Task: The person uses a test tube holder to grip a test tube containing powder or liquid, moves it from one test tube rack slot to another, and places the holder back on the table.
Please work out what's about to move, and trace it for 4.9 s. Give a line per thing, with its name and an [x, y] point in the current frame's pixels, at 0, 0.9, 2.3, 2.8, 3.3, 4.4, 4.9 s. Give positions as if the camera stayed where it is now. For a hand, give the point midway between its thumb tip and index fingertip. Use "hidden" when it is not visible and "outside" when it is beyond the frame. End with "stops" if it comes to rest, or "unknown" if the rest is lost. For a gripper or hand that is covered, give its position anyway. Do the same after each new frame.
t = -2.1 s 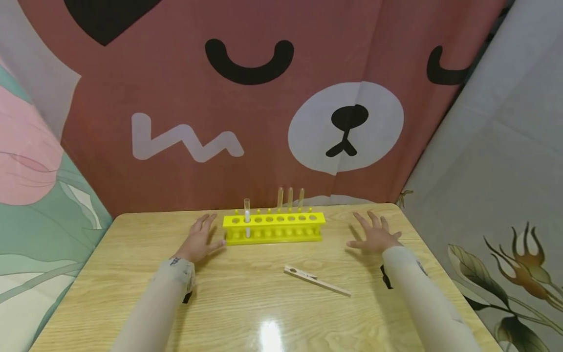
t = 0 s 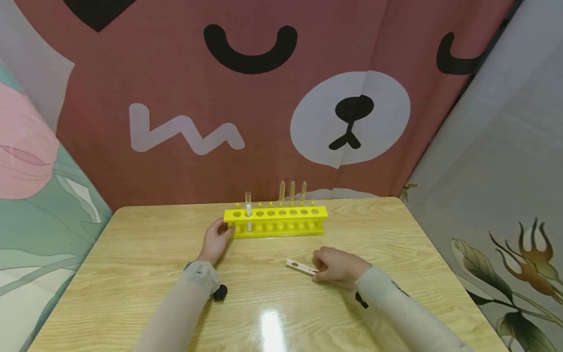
wooden test tube holder: [314, 272] [313, 272] [307, 267] [303, 256] [297, 245] [293, 223] [290, 218]
right hand: [318, 274] [319, 278] [315, 273] [308, 264] [302, 254] [297, 231] [294, 226]

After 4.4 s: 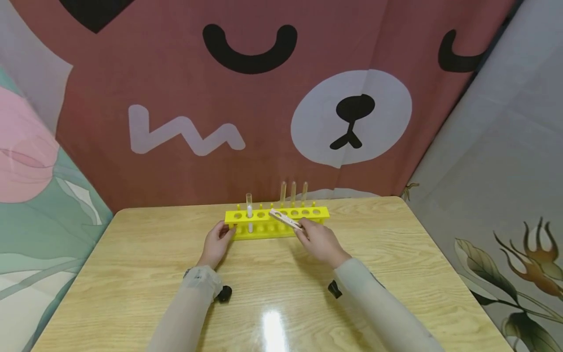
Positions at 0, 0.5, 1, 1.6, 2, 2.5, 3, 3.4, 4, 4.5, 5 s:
wooden test tube holder: [294, 224] [291, 219] [285, 214] [281, 209] [279, 208] [275, 206] [270, 204] [268, 203] [266, 206] stops
right hand: [298, 231] [295, 227] [290, 222] [286, 219] [284, 217] [279, 216] [274, 214] [273, 213] [271, 215] [272, 217] [272, 219]

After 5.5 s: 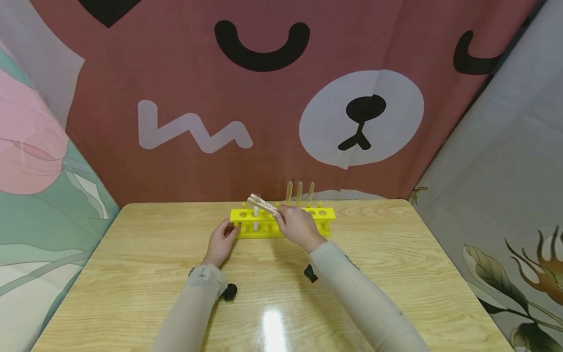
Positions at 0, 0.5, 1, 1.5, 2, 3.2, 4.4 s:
wooden test tube holder: [273, 209] [273, 209] [274, 209] [275, 204] [278, 200] [291, 192] [288, 199]
glass test tube with white powder: [256, 212] [256, 212] [257, 211] [256, 207] [259, 201] [270, 193] [270, 200]
right hand: [278, 219] [278, 219] [280, 218] [279, 213] [281, 209] [294, 199] [292, 206]

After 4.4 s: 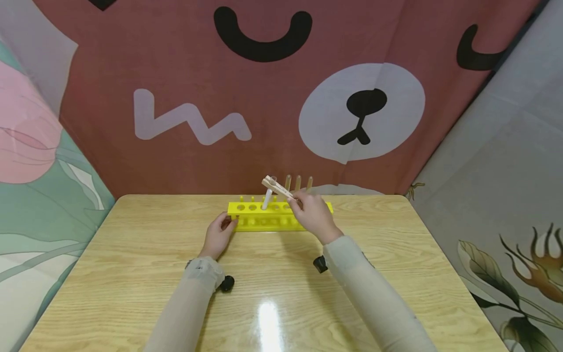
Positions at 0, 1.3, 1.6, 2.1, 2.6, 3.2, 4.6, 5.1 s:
right hand: [290, 201] [288, 210] [288, 212] [287, 211] [287, 211] [287, 211] [287, 210] [285, 203]

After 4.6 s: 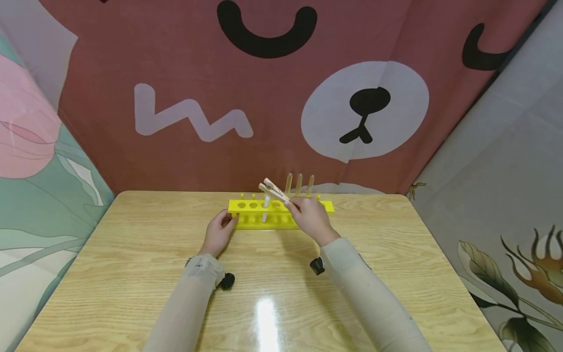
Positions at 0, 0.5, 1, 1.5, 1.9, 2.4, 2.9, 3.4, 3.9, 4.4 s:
wooden test tube holder: [284, 197] [284, 194] [288, 195] [295, 196] [301, 199] [305, 207] [302, 215] [298, 224] [297, 229] [296, 233]
right hand: [288, 208] [287, 201] [290, 200] [297, 199] [303, 203] [306, 210] [304, 218] [301, 230] [301, 237] [298, 237]

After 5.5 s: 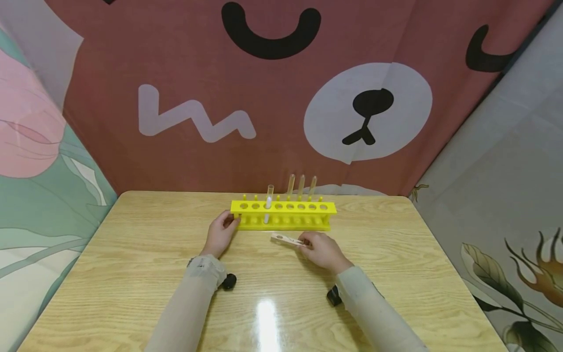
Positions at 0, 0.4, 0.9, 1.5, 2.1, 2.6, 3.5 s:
right hand: [299, 247] [299, 250] [300, 250] [300, 251] [301, 250] [302, 251] [342, 242]

